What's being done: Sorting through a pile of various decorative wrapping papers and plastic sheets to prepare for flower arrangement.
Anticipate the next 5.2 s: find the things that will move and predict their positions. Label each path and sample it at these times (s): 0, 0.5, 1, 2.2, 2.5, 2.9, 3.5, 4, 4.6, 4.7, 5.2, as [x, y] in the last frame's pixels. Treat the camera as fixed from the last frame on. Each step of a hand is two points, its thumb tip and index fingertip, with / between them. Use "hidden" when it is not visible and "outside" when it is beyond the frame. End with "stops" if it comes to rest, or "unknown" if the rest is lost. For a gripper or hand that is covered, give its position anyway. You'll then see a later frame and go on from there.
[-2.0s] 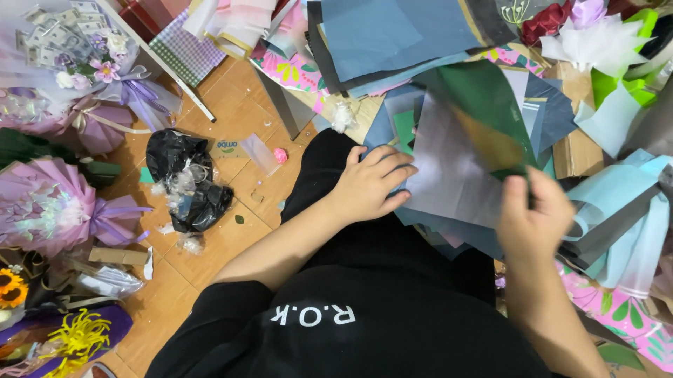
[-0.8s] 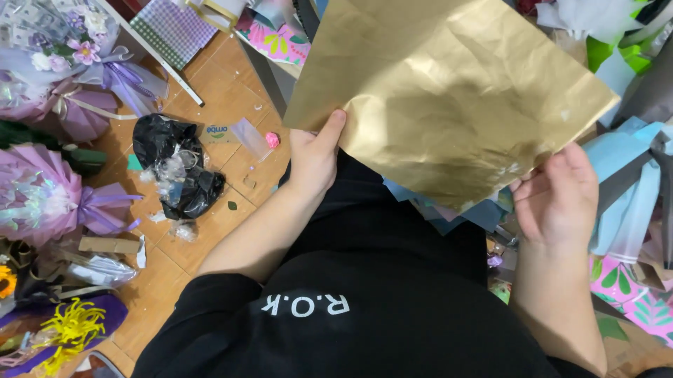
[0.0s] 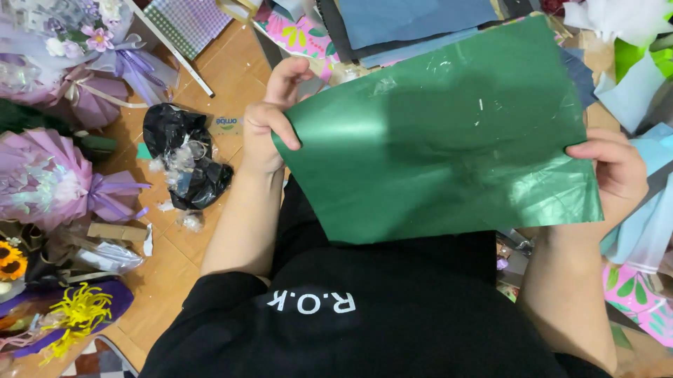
green and gold wrapping sheet: [447, 142] [445, 144] [472, 129] [374, 111] [370, 112] [370, 108] [375, 110] [399, 103] [401, 109] [409, 123] [418, 177]
left hand: [302, 129]/[295, 152] [296, 127]/[304, 120] [369, 147]/[375, 113] [415, 176]/[418, 172] [416, 178]/[413, 174] [413, 177]/[409, 180] [415, 184]/[413, 188] [410, 183]/[405, 188] [404, 182]/[404, 185] [412, 195]/[421, 194] [424, 222]/[435, 223]
right hand: [560, 145]/[574, 150] [604, 166]/[595, 172] [570, 146]/[589, 143] [436, 163]/[439, 168] [440, 165]/[439, 172] [441, 164]/[439, 167] [438, 172]/[439, 174] [443, 167]/[435, 171] [574, 135]/[569, 124] [547, 154]/[546, 128] [495, 230]/[466, 183]

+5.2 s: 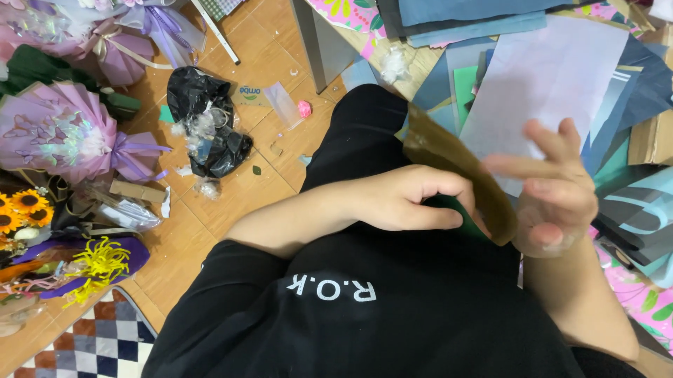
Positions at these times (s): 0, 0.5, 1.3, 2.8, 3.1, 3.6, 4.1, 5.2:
green and gold wrapping sheet: [463, 173] [498, 196] [501, 184] [511, 170] [513, 170] [517, 169] [524, 168] [498, 199]
left hand: [463, 222]/[475, 224] [450, 196]/[459, 197] [470, 196]/[462, 194] [423, 118]/[429, 123] [392, 67]/[400, 72] [389, 51]/[395, 51] [390, 60]/[387, 44] [440, 155]/[437, 149]
right hand: [546, 241]/[519, 187] [585, 181]/[555, 165] [475, 190]/[493, 186] [468, 180]/[502, 171] [471, 176]/[499, 172] [472, 181]/[497, 175] [469, 181]/[491, 178] [526, 181]/[546, 155]

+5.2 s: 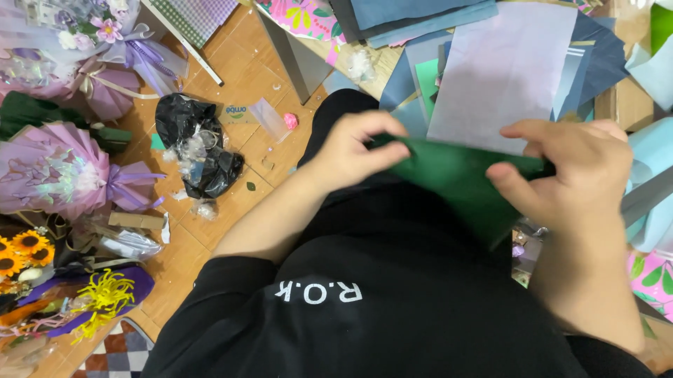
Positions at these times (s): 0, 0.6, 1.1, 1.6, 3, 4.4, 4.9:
green and gold wrapping sheet: [468, 184] [450, 124] [456, 121] [424, 148] [366, 75] [440, 79] [414, 106]
short clear tape strip: hidden hidden hidden hidden hidden [436, 96] [404, 85]
left hand: [407, 149]/[404, 143] [321, 78]/[320, 64] [325, 95]/[324, 81] [351, 110]/[350, 106] [426, 130]/[427, 125] [425, 83]/[427, 89] [385, 68]/[390, 75]
right hand: [491, 163]/[508, 136] [576, 109]/[592, 80] [600, 106]/[624, 69] [495, 172]/[509, 92] [453, 135]/[468, 138] [443, 98]/[459, 107] [440, 94]/[450, 100]

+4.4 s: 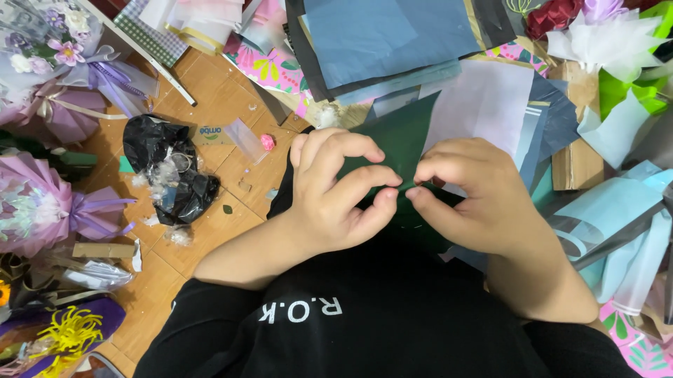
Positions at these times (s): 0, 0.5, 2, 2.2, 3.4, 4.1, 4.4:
green and gold wrapping sheet: [405, 168] [380, 186] [357, 172] [356, 170] [393, 180] [357, 118] [379, 109]
short clear tape strip: [401, 189] [370, 165] [324, 121] hidden hidden hidden hidden
left hand: [389, 179]/[392, 179] [351, 146]/[356, 156] [324, 129]/[321, 119] [330, 137]/[322, 115] [317, 156]/[326, 139] [273, 89]/[275, 72] [260, 84]/[264, 73]
right hand: [409, 182]/[424, 192] [406, 175]/[415, 182] [402, 172]/[408, 176] [401, 170]/[408, 174] [438, 142]/[430, 140] [450, 132]/[456, 82] [501, 80]/[512, 47]

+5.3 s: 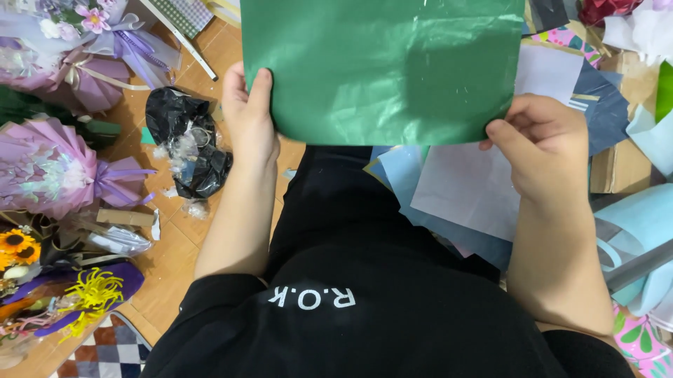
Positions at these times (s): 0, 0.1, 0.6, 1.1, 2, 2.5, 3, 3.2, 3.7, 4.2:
green and gold wrapping sheet: [384, 63] [383, 72] [394, 169] [383, 161] [387, 198] [371, 149] [366, 151] [366, 147] [394, 202] [390, 198]
long clear tape strip: hidden hidden hidden hidden hidden hidden hidden [408, 214] [398, 196] [359, 149]
left hand: [262, 72]/[259, 70] [257, 78]/[241, 70] [402, 237]/[400, 224] [413, 230]/[409, 230] [396, 216]/[401, 207] [403, 205]/[398, 219] [402, 213]/[398, 220] [401, 210]/[398, 218] [382, 184]/[383, 190] [337, 132]/[341, 144]
right hand: [492, 124]/[494, 128] [492, 130]/[494, 132] [442, 216]/[449, 221] [426, 225]/[429, 234] [430, 210]/[428, 214] [428, 210]/[425, 216] [422, 211]/[420, 220] [422, 215]/[419, 219] [427, 212]/[421, 216] [461, 213]/[458, 220]

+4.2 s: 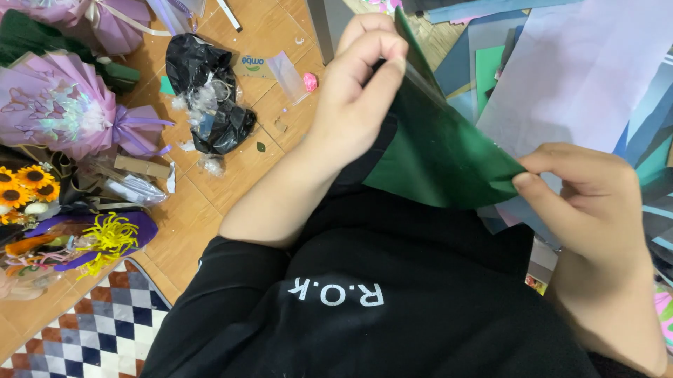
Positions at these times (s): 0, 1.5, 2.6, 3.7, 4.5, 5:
green and gold wrapping sheet: [436, 152] [496, 122] [471, 131] [469, 137] [465, 139] [462, 141]
long clear tape strip: [421, 82] [357, 15] [391, 37] hidden hidden hidden
left hand: [397, 59]/[400, 74] [360, 10]/[362, 17] [382, 40]/[397, 34] [393, 35]/[400, 28] [399, 38]/[402, 42] [387, 53]/[385, 31]
right hand: [519, 172]/[512, 181] [612, 166]/[608, 151] [573, 166]/[567, 157] [561, 167]/[554, 165] [552, 165]/[542, 167] [547, 165]/[540, 174]

